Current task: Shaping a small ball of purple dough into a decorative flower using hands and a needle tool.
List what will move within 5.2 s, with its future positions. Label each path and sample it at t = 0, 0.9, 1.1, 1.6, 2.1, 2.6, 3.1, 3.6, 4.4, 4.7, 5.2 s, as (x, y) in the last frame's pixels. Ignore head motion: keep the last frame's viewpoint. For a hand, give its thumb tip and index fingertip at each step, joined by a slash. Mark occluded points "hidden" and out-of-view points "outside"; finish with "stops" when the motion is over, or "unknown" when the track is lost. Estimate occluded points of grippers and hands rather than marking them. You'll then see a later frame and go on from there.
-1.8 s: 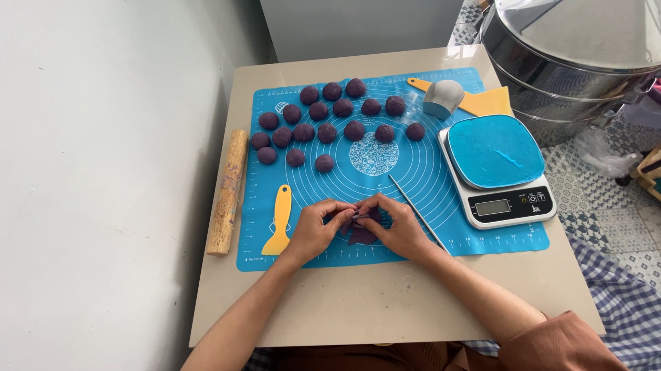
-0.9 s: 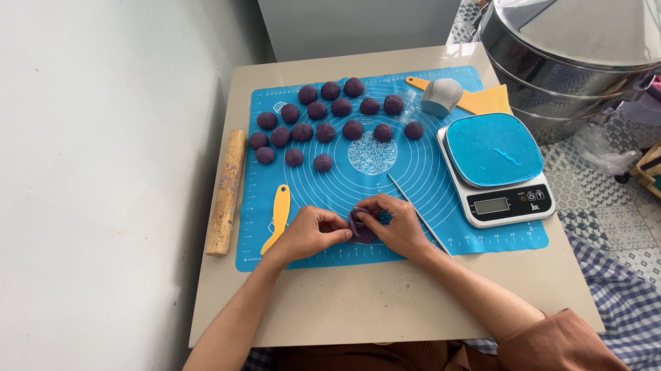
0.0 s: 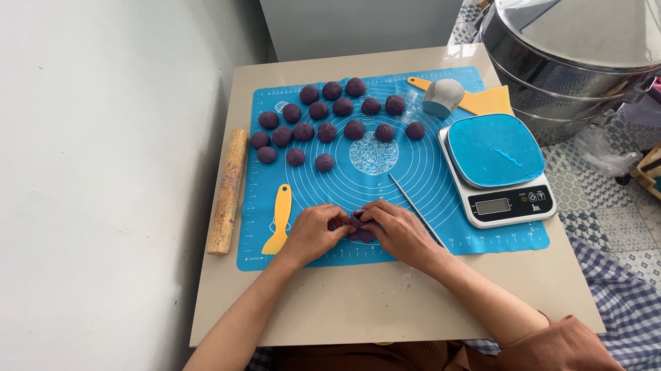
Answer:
purple dough flower: (360, 226) (363, 221) (363, 220) (365, 214) (362, 212) (355, 218) stops
left hand: (353, 228)/(351, 224) (351, 237)/(354, 229) (352, 231)/(356, 227) (351, 216)/(355, 213) (350, 218)/(353, 214) (354, 231)/(361, 208) (351, 233)/(361, 208) (354, 232)/(357, 202) (343, 227)/(358, 217) (346, 227)/(357, 221) (345, 226)/(352, 225)
right hand: (367, 225)/(362, 221) (370, 219)/(366, 217) (369, 218)/(365, 215) (368, 227)/(364, 212) (370, 224)/(362, 213) (370, 229)/(361, 209) (372, 221)/(367, 205) (370, 224)/(360, 216) (366, 230)/(357, 227) stops

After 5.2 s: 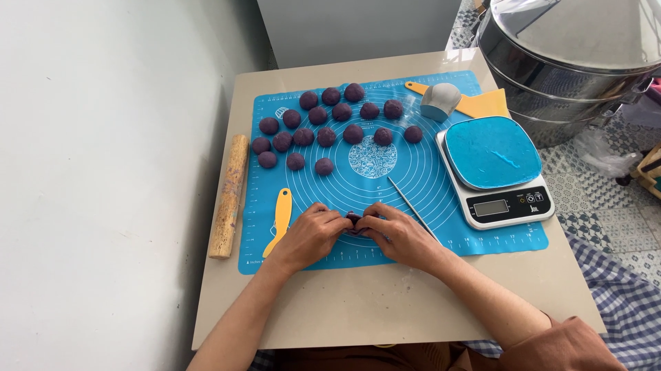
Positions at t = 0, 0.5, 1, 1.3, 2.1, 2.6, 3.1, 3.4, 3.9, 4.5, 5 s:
left hand: (345, 228)/(352, 228) (346, 230)/(355, 225) (343, 220)/(355, 209) (350, 239)/(356, 236) (348, 226)/(353, 220) (351, 230)/(357, 230) (354, 226)/(362, 228) (354, 229)/(358, 221) (352, 229)/(356, 220) (365, 245)/(371, 246) (367, 236)/(365, 238)
right hand: (366, 231)/(358, 232) (367, 230)/(357, 228) (371, 220)/(364, 223) (369, 223)/(368, 220) (362, 232)/(362, 223) (362, 237)/(358, 223) (365, 236)/(357, 219) (368, 233)/(358, 221) (371, 224)/(362, 224) (372, 218)/(368, 222) (370, 224)/(364, 221)

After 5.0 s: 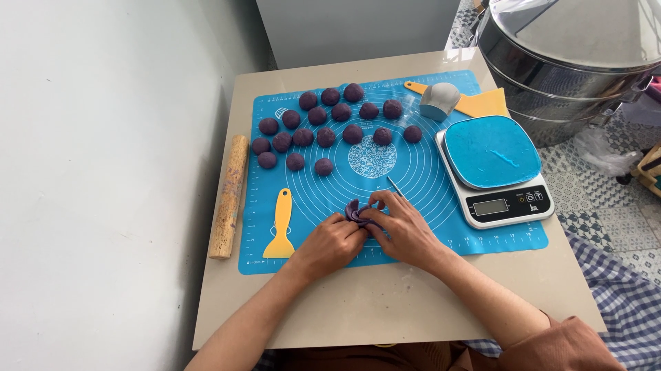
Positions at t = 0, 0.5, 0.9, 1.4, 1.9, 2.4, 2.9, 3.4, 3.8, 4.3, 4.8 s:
left hand: (367, 236)/(364, 238) (359, 225)/(356, 224) (355, 221)/(353, 222) (354, 232)/(359, 215) (353, 232)/(357, 219) (347, 228)/(355, 218) (345, 227)/(355, 216) (345, 228)/(351, 218) (343, 228)/(350, 218) (341, 228)/(352, 223) (341, 228)/(355, 217)
right hand: (369, 224)/(364, 221) (372, 219)/(366, 221) (369, 230)/(364, 218) (369, 228)/(362, 222) (367, 229)/(363, 224) (369, 224)/(370, 219) (371, 222)/(369, 208) (373, 221)/(364, 200) (371, 224)/(363, 211) (365, 228)/(363, 221) (367, 233)/(356, 223)

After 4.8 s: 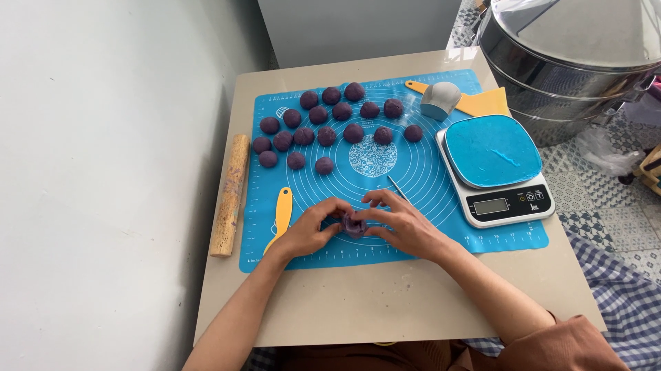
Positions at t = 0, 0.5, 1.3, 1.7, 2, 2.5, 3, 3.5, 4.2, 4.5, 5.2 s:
purple dough flower: (353, 224) (357, 220) (369, 207) (397, 182) (387, 197) (387, 191) (392, 190) (396, 188) (376, 201) stops
metal needle tool: (418, 215) (418, 215) (418, 215) (385, 237) (362, 251) (356, 249) (381, 249) (370, 233) (306, 217) (308, 218) (312, 223)
left hand: (342, 226)/(356, 215) (346, 219)/(348, 209) (354, 219)/(358, 213) (360, 223)/(366, 214) (359, 226)/(372, 222) (350, 224)/(365, 221) (352, 227)/(358, 224) (346, 233)/(344, 236) (345, 213)/(342, 209) (348, 213)/(345, 211) (353, 217)/(349, 215)
right hand: (367, 231)/(356, 221) (364, 230)/(364, 221) (369, 213)/(370, 212) (395, 186)/(400, 183) (389, 193)/(388, 196) (392, 186)/(393, 192) (397, 184)/(396, 189) (399, 182)/(401, 186) (377, 203)/(379, 200) stops

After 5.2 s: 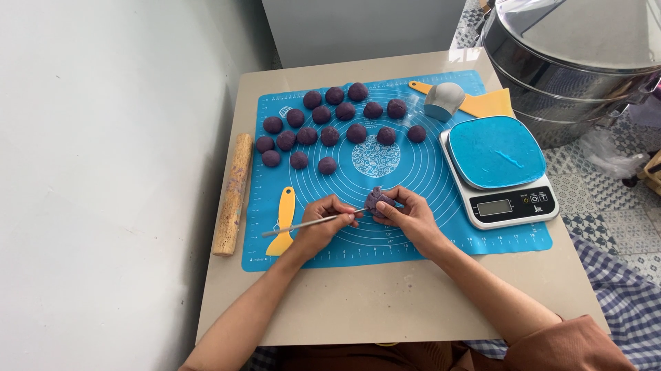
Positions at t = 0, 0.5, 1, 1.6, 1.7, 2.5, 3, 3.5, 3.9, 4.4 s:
right hand: (379, 203)/(380, 202) (377, 203)/(378, 202) (378, 204)/(379, 202) (375, 207)/(375, 203) (375, 207)/(375, 202) (373, 223)/(371, 194) (376, 215)/(372, 192) (375, 212)/(373, 192) stops

